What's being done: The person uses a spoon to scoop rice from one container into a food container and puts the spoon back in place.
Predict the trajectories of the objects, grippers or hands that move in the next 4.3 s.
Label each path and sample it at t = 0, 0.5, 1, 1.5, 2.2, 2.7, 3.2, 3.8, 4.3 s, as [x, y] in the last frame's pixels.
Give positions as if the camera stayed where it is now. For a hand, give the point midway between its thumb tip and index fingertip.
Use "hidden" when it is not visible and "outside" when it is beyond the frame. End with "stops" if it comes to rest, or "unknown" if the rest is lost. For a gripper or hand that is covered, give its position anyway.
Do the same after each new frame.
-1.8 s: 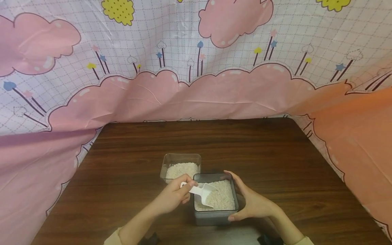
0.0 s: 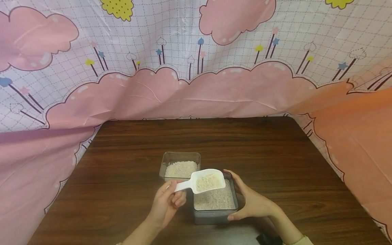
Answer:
white plastic scoop: [197, 182] [169, 160] [166, 161] [164, 162] [168, 160] [180, 164] [193, 180] [203, 189] [201, 186]
left hand: [183, 181] [157, 160] [156, 158] [159, 159] [167, 161] [171, 161] [191, 176] [203, 186] [199, 178]

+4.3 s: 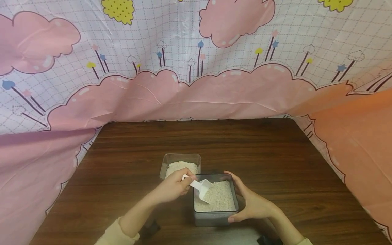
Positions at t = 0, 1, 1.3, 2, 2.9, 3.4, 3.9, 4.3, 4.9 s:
white plastic scoop: [201, 187] [203, 185] [201, 184] [198, 177] [173, 157] [176, 163] [180, 165] [181, 161] [196, 179]
left hand: [199, 180] [193, 178] [191, 178] [184, 174] [163, 156] [169, 160] [178, 161] [177, 161] [190, 177]

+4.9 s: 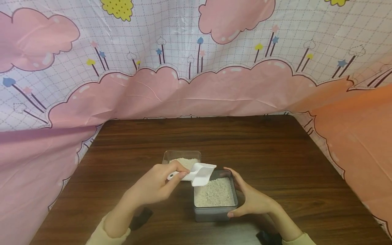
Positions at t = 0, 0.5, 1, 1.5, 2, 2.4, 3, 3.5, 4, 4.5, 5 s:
white plastic scoop: [195, 175] [205, 180] [202, 185] [202, 186] [204, 186] [203, 187] [199, 181] [198, 180] [175, 161] [169, 162] [168, 166]
left hand: [189, 174] [202, 182] [202, 180] [199, 178] [196, 178] [193, 181] [187, 178] [184, 178] [162, 163] stops

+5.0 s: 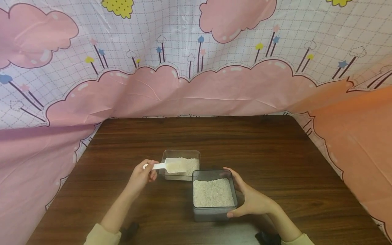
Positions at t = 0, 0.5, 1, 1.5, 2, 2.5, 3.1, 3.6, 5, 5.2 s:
white plastic scoop: [168, 165] [167, 165] [171, 159] [190, 172] [204, 183] [201, 184] [203, 188] [203, 187] [182, 167] [170, 159]
left hand: [160, 162] [165, 163] [169, 165] [184, 173] [202, 182] [199, 179] [198, 183] [194, 180] [167, 166] [157, 159]

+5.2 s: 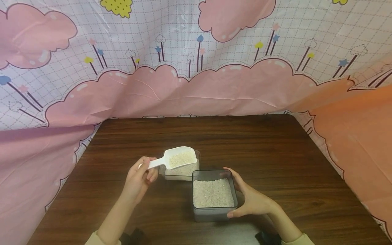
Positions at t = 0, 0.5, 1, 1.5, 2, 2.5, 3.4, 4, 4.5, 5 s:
white plastic scoop: [170, 159] [161, 159] [164, 161] [164, 161] [168, 154] [193, 178] [202, 188] [205, 188] [200, 186] [199, 181]
left hand: [157, 159] [151, 157] [157, 157] [164, 157] [167, 158] [186, 175] [200, 181] [196, 181] [189, 181] [186, 178]

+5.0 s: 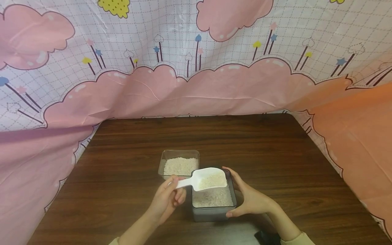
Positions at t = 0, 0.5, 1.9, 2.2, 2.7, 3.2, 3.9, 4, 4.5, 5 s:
white plastic scoop: [198, 180] [184, 167] [173, 160] [170, 154] [191, 173] [204, 189] [201, 190] [201, 190] [204, 192] [199, 183]
left hand: [185, 178] [169, 168] [171, 157] [169, 157] [185, 173] [202, 189] [198, 183] [198, 183] [195, 183] [186, 179]

